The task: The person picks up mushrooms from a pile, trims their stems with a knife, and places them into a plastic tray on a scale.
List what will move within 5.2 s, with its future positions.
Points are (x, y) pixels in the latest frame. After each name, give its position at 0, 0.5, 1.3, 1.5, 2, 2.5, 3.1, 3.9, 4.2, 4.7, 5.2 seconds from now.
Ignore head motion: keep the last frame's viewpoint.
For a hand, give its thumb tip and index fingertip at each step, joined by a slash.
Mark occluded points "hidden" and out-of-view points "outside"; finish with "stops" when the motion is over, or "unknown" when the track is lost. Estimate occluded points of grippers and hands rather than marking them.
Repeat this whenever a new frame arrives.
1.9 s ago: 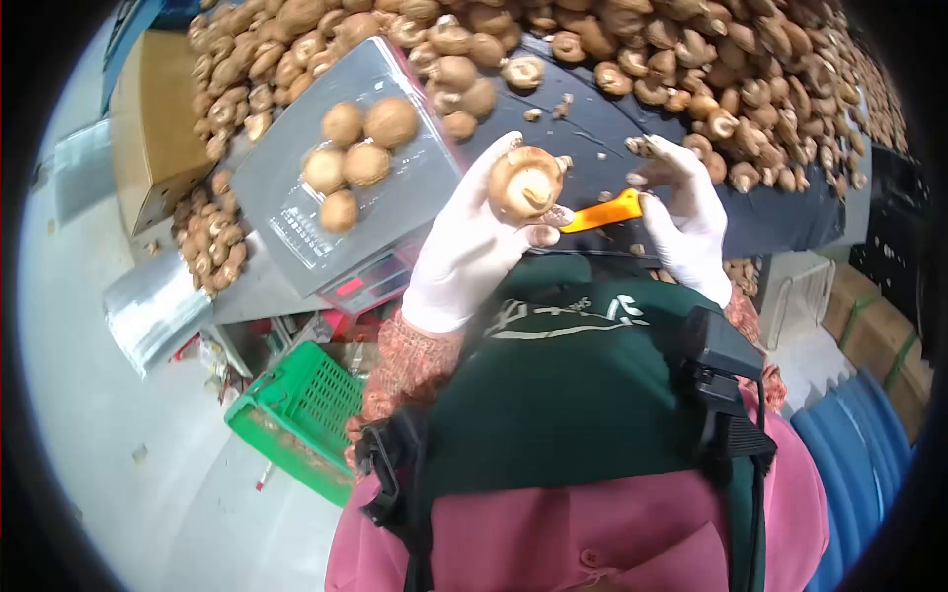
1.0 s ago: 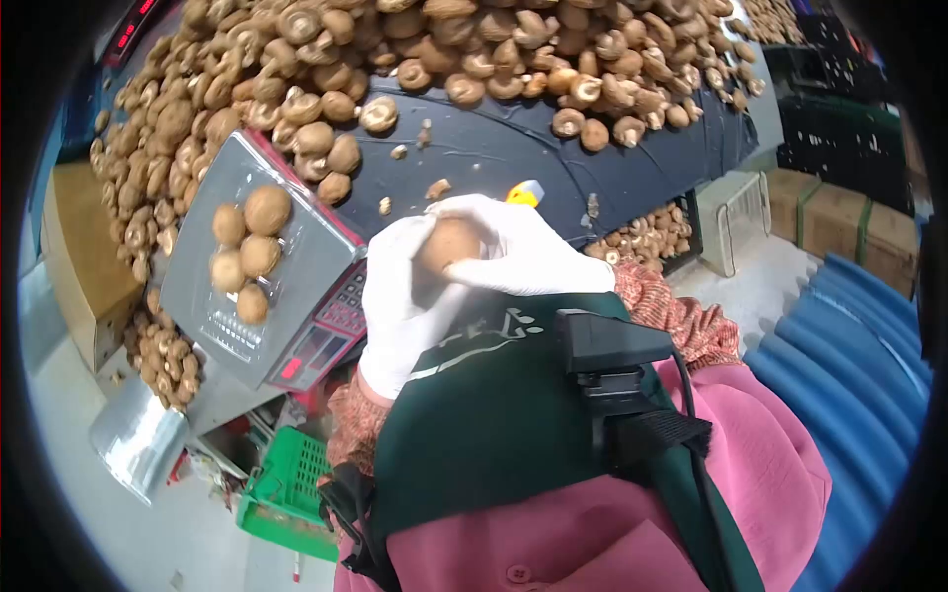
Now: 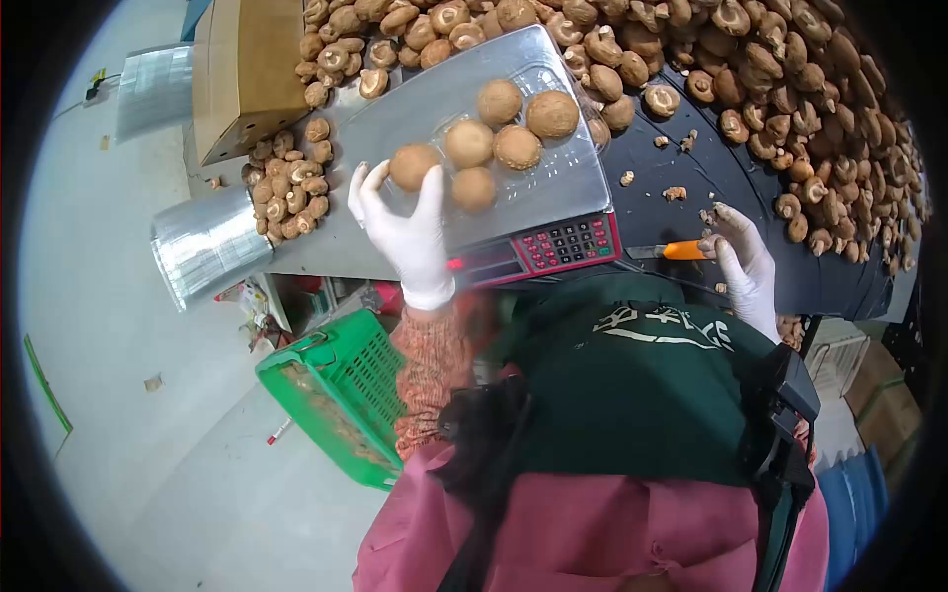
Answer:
orange utility knife: (681, 250) (696, 252) (716, 249) (716, 249) (716, 249) (716, 249) (716, 249) (764, 267) (721, 283) (753, 272) (726, 285)
round brown mushroom: (415, 166) (415, 165) (425, 149) stops
small brown mushroom: (788, 206) (788, 206) (802, 243) (780, 258) (765, 250) (756, 240) (743, 264) (603, 276) (631, 291) (625, 292) (619, 292)
large brown mushroom: hidden hidden hidden hidden hidden (835, 206) (774, 229) (634, 243) (663, 261) (659, 269) (651, 262)
left hand: (438, 174)/(387, 163) (426, 171)/(383, 161) (728, 262)/(729, 219) (776, 278)/(771, 227) (770, 268)/(765, 230) (761, 256)/(755, 226) (758, 252)/(759, 225) (658, 301)/(629, 205) (676, 315)/(661, 226) (667, 320)/(662, 233) (671, 309)/(651, 230)
right hand: (716, 239)/(716, 208) (735, 257)/(739, 229) (799, 267)/(807, 216) (771, 282)/(787, 234) (817, 207)/(829, 192) (828, 220)/(847, 214) (782, 261)/(804, 242) (747, 272)/(754, 258) (704, 286)/(717, 275) (734, 270)/(746, 260) (714, 289)/(725, 275)

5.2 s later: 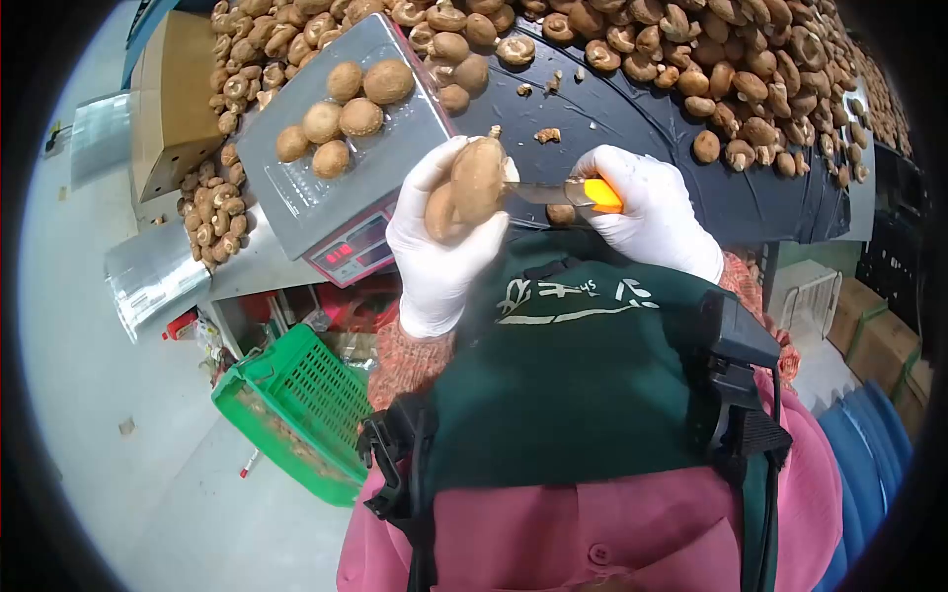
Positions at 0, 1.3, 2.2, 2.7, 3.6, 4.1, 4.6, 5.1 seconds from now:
orange utility knife: (592, 192) (619, 167) (591, 175) (591, 176) (617, 195) (617, 195) (617, 195) (606, 187)
small brown mushroom: (441, 215) (465, 205) (300, 217) (246, 225) (267, 187) (280, 168) stops
large brown mushroom: (477, 179) (510, 177) (289, 190) (311, 185) stops
large brown mushroom: hidden hidden hidden hidden hidden hidden (512, 13) (436, 165)
left hand: (505, 219)/(456, 142) (516, 201)/(498, 141) (302, 205)/(264, 181) (253, 214)/(237, 199) (272, 161)/(245, 149) (255, 202)/(255, 186) (429, 148)/(408, 104) (431, 180)/(426, 143)
right hand: (579, 200)/(585, 180) (559, 180)/(559, 165) (595, 187)/(591, 155) (599, 186)/(590, 158) (700, 63)/(700, 52) outside (564, 31)/(502, 2) (482, 187)/(466, 152)

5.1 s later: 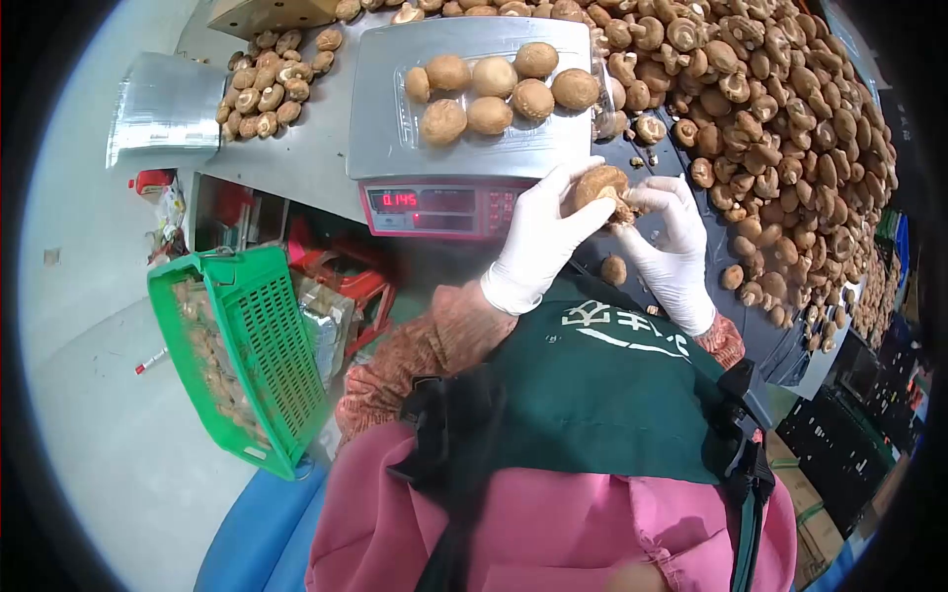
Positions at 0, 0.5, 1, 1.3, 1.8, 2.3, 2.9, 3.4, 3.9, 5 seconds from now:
orange utility knife: (653, 272) (647, 262) (654, 269) (679, 274) (671, 276) (661, 265) (651, 271) (693, 262) (687, 266) (702, 266)
large brown mushroom: (600, 189) (611, 202) (626, 218) (639, 232) (635, 234) (633, 240) (639, 238) (644, 239) (639, 227) (654, 257)
left hand: (605, 201)/(600, 166) (604, 219)/(604, 162) (619, 236)/(621, 180) (640, 258)/(634, 194) (637, 268)/(633, 199) (639, 274)/(632, 204) (644, 277)/(639, 195) (642, 282)/(647, 200) (651, 265)/(632, 181) (659, 291)/(651, 218)
right hand: (618, 228)/(630, 196) (664, 259)/(678, 235) (660, 280)/(677, 254) (682, 279)/(692, 254) (661, 287)/(673, 263) (657, 273)/(671, 255) (652, 283)/(668, 265) (684, 255)/(673, 241) (678, 263)/(695, 228) (696, 267)/(687, 258)

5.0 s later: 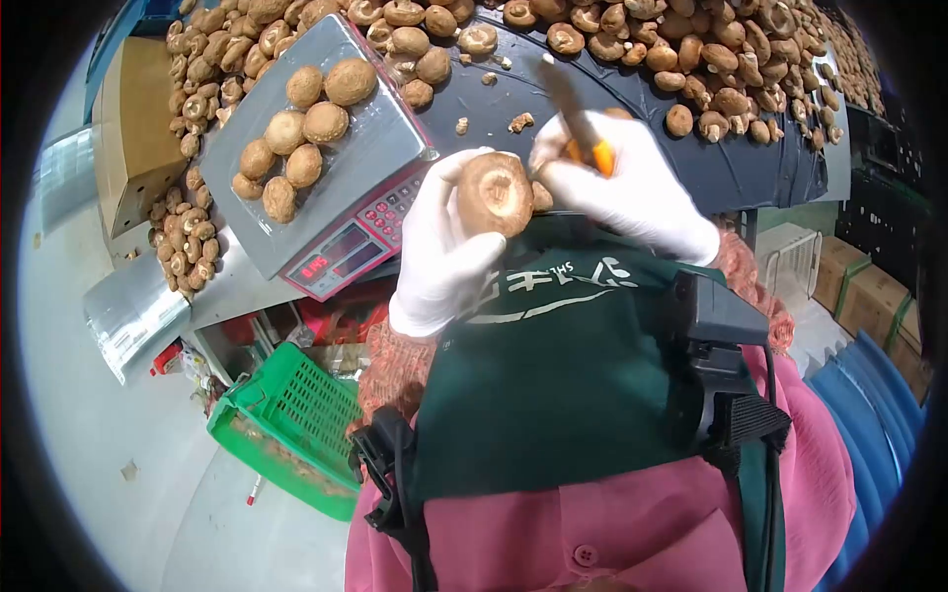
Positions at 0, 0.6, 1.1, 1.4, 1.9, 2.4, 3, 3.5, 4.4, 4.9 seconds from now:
orange utility knife: (592, 148) (608, 202) (618, 137) (623, 126) (598, 147) (611, 119) (629, 196) (697, 211) (590, 129) (579, 128)
large brown mushroom: (493, 194) (560, 177) hidden hidden hidden hidden hidden hidden hidden hidden
brown mushroom: (576, 131) (576, 131) (576, 131) (579, 115) (546, 146) (510, 164) (348, 112) stops
brown mushroom: (618, 114) (618, 114) (618, 114) (618, 114) (618, 114) (618, 114) (618, 114) (618, 114) (547, 126) (516, 131)
left hand: (504, 237)/(479, 148) (532, 194)/(541, 167) (515, 184)/(519, 166) (509, 188)/(511, 165) (557, 188)/(529, 120) (538, 198)/(498, 126) (363, 135)/(327, 108) (339, 147)/(331, 133) (544, 159)/(518, 96) (517, 152)/(493, 97)
right hand: (543, 174)/(539, 164) (576, 209)/(569, 160) (610, 150)/(603, 111) (588, 129)/(575, 119) (575, 142)/(551, 168) (559, 128)/(556, 123) (620, 206)/(617, 189) (693, 221)/(698, 201) (569, 109)/(551, 142) (548, 133)/(552, 132)

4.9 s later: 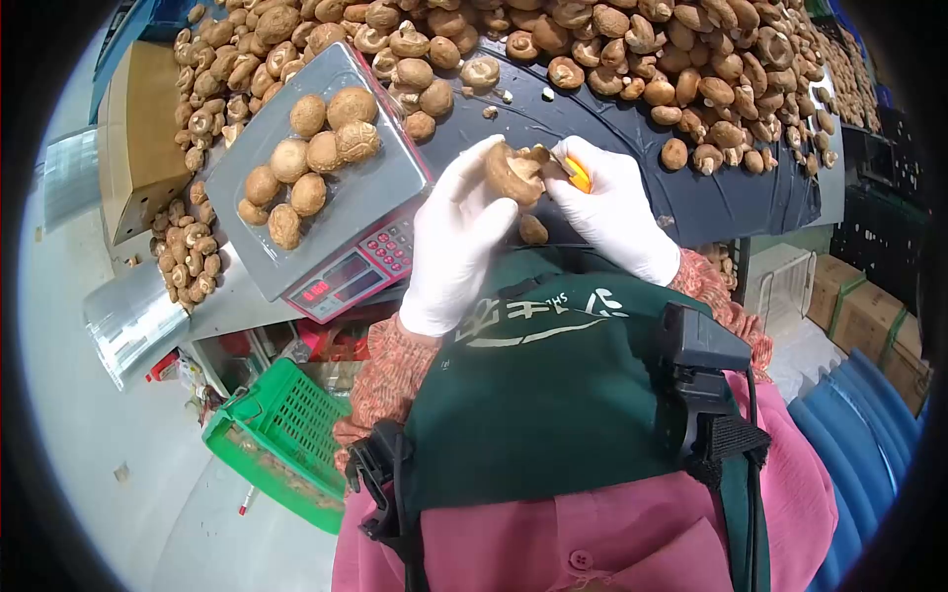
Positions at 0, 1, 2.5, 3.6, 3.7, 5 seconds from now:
orange utility knife: (575, 173) (572, 185) (694, 210) (667, 223) (656, 215) (570, 156)
brown mushroom: (514, 173) (324, 170) hidden (566, 200) (566, 193) (346, 111)
left hand: (515, 201)/(493, 141) (273, 221)/(288, 158) (503, 195)/(502, 169) (571, 219)/(566, 167) (568, 204)/(568, 165) (368, 128)/(323, 103)
right hand: (545, 178)/(549, 175) (558, 191)/(555, 170) (662, 219)/(669, 168) (641, 222)/(638, 208) (630, 216)/(621, 197) (534, 150)/(520, 153)

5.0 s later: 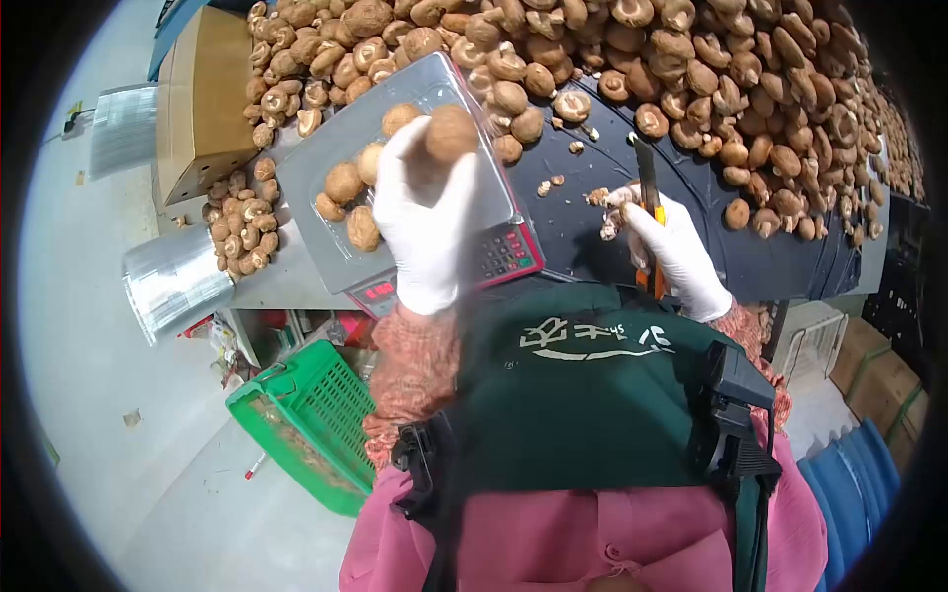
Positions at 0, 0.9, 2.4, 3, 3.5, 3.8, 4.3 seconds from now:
orange utility knife: (653, 216) (683, 217) (566, 245) stops
small brown mushroom: (637, 205) (637, 205) (654, 181) (671, 185) hidden hidden hidden
brown mushroom: (450, 133) (435, 96) stops
small brown mushroom: (736, 213) (736, 213) (736, 213) (736, 213) (736, 213) (736, 215) (771, 226)
left hand: (477, 161)/(432, 124) (348, 146)/(331, 125) (327, 239)/(311, 215) (338, 239)/(325, 214) (345, 227)/(335, 204) (365, 213)/(353, 182) (399, 221)/(388, 190)
right hand: (625, 208)/(610, 205) (658, 203)/(647, 198) (689, 182)/(658, 175) (700, 197)/(672, 192) (750, 300)/(755, 288) (732, 231)/(747, 204) (766, 245)/(783, 237)

